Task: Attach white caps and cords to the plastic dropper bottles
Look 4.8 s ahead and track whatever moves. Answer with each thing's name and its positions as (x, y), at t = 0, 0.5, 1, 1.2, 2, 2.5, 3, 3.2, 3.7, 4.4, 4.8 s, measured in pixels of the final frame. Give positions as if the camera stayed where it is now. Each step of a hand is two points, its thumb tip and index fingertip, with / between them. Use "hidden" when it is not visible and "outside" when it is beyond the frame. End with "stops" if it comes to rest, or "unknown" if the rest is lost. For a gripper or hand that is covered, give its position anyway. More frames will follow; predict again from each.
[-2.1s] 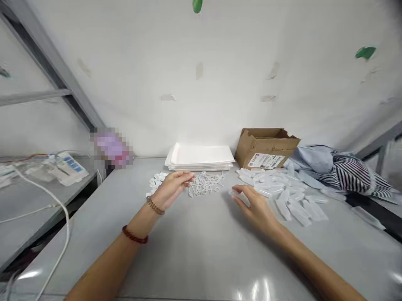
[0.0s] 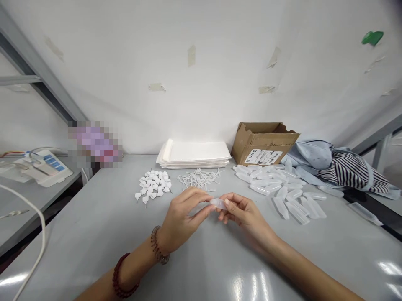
translucent dropper bottle: (217, 203) (219, 215) (218, 208) (218, 216) (221, 208) (198, 230) (146, 222) (145, 218) (142, 217) stops
white plastic cord: hidden hidden hidden hidden (232, 194) (208, 217) (159, 208) stops
left hand: (213, 206)/(216, 201) (215, 207)/(219, 205) (214, 206)/(215, 204) (214, 206)/(217, 208) (221, 218)/(225, 199) (191, 237)/(200, 216) (148, 232)/(151, 210) (147, 228)/(150, 208) (143, 228)/(150, 203) (206, 191)/(209, 192) (215, 193)/(214, 201)
right hand: (224, 199)/(218, 205) (219, 206)/(214, 219) (223, 201)/(213, 212) (222, 208)/(212, 220) (212, 217)/(221, 210) (212, 212)/(211, 211) (176, 216)/(174, 220) (180, 217)/(180, 221) (225, 206)/(225, 212) (256, 177)/(254, 180) (248, 181)/(242, 179)

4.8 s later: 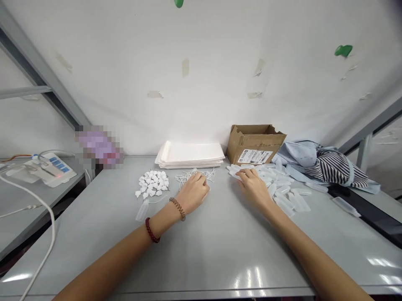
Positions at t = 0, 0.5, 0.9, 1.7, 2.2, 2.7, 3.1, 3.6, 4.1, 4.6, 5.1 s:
translucent dropper bottle: (235, 171) (233, 171) (233, 178) (211, 197) (208, 199) (212, 202) (203, 208) (146, 214) (139, 212) (142, 212) (143, 211)
white plastic cord: hidden (189, 185) (186, 194) (194, 203) (214, 199) (225, 187) (220, 197) (166, 201) (160, 203) (161, 204) (165, 202)
left hand: (208, 190)/(207, 197) (193, 181)/(195, 184) (196, 183)/(198, 186) (205, 193)/(203, 203) (207, 194)/(204, 203) (214, 213)/(215, 193) (204, 217)/(211, 201) (148, 222)/(156, 202) (146, 221)/(152, 201) (148, 225)/(154, 200) (171, 209)/(174, 186)
right hand: (240, 179)/(234, 177) (239, 179)/(235, 180) (235, 180)/(231, 178) (216, 204)/(211, 193) (213, 205)/(205, 195) (216, 201)/(209, 197) (214, 206)/(210, 197) (175, 204)/(176, 187) (168, 201)/(165, 205) (169, 202)/(164, 205) (206, 185)/(199, 187)

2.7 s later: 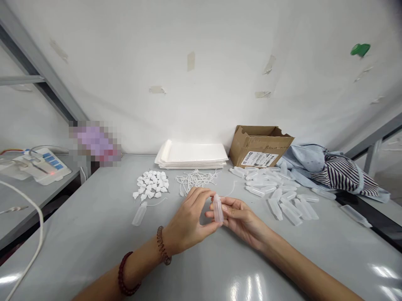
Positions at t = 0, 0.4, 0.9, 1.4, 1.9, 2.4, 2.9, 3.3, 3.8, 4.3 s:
translucent dropper bottle: (218, 209) (209, 216) (145, 219) (138, 216) (140, 217) (142, 216) (143, 216) stops
white plastic cord: (230, 191) (224, 203) (165, 204) (159, 206) (161, 207) (164, 205) stops
left hand: (218, 220)/(219, 198) (207, 224)/(215, 206) (146, 227)/(155, 205) (144, 226)/(151, 204) (146, 230)/(153, 202) (171, 213)/(175, 188) (181, 197)/(183, 198) (173, 198)/(180, 205) (173, 196)/(177, 204) (180, 184)/(181, 190)
right hand: (221, 207)/(213, 201) (219, 212)/(213, 202) (176, 208)/(177, 190) (168, 204)/(164, 209) (169, 205)/(163, 208) (209, 189)/(202, 190) (258, 179)/(255, 179) (255, 185)/(253, 185) (255, 195)/(248, 190) (245, 193)/(241, 189)

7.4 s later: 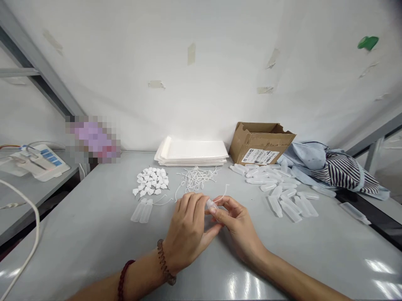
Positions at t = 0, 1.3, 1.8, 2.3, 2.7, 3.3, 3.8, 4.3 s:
translucent dropper bottle: (210, 206) (141, 227) (136, 218) (133, 220) (135, 220) (149, 217) stops
white plastic cord: (222, 195) (175, 201) (168, 206) (163, 207) (165, 205) stops
left hand: (216, 216)/(213, 201) (157, 230)/(170, 207) (152, 223)/(163, 202) (149, 224)/(161, 203) (153, 228)/(161, 199) (182, 184)/(182, 188) (182, 173)/(181, 176) (190, 178)/(187, 182)
right hand: (211, 210)/(214, 206) (164, 211)/(169, 211) (168, 209)/(162, 210) (170, 208)/(162, 213) (175, 199)/(169, 200) (260, 169)/(259, 170) (255, 174)/(252, 174) (260, 184)/(250, 180)

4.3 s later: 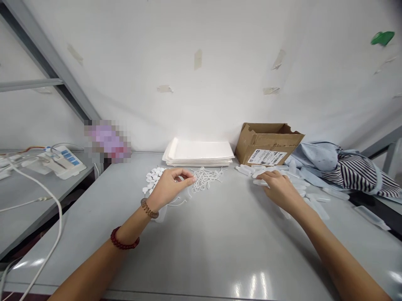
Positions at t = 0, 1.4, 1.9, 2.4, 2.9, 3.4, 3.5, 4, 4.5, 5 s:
translucent dropper bottle: (260, 182) (220, 205) (219, 207) (219, 202) (223, 209) (220, 209) (219, 209) (194, 220) (172, 218) (169, 217)
white plastic cord: (190, 186) (201, 209) (203, 208) (218, 207) (236, 191) (236, 197) (237, 198) (209, 202) (188, 202) (183, 205)
left hand: (197, 178)/(194, 181) (218, 197)/(211, 207) (220, 200)/(214, 210) (218, 205)/(215, 211) (223, 218)/(225, 197) (219, 211)/(224, 194) (218, 211)/(224, 196) (194, 229)/(197, 206) (172, 229)/(178, 205) (171, 229)/(176, 204)
right hand: (267, 185)/(256, 181) (223, 209)/(215, 199) (224, 211)/(214, 200) (220, 208)/(214, 198) (226, 205)/(216, 197) (220, 206)/(218, 196) (220, 201)/(218, 197) (193, 208)/(193, 213) (177, 212)/(181, 198) (188, 208)/(183, 208)

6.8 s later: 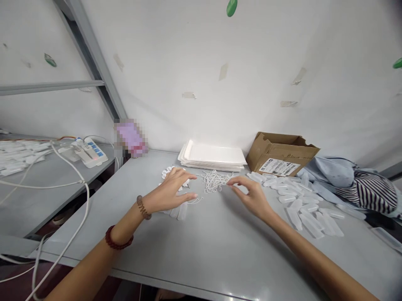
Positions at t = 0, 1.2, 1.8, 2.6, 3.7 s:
translucent dropper bottle: (254, 177) (251, 179) (248, 177) (246, 186) (243, 191)
white plastic cord: hidden (216, 172) (208, 170) (212, 169) (220, 188)
left hand: (196, 196)/(197, 181) (216, 166)/(215, 170) (213, 163)/(213, 168) (216, 161)/(214, 164) (232, 181)/(226, 188)
right hand: (230, 186)/(227, 187) (256, 182)/(251, 177) (255, 182)/(250, 178) (246, 188)/(240, 183) (241, 193)/(238, 187)

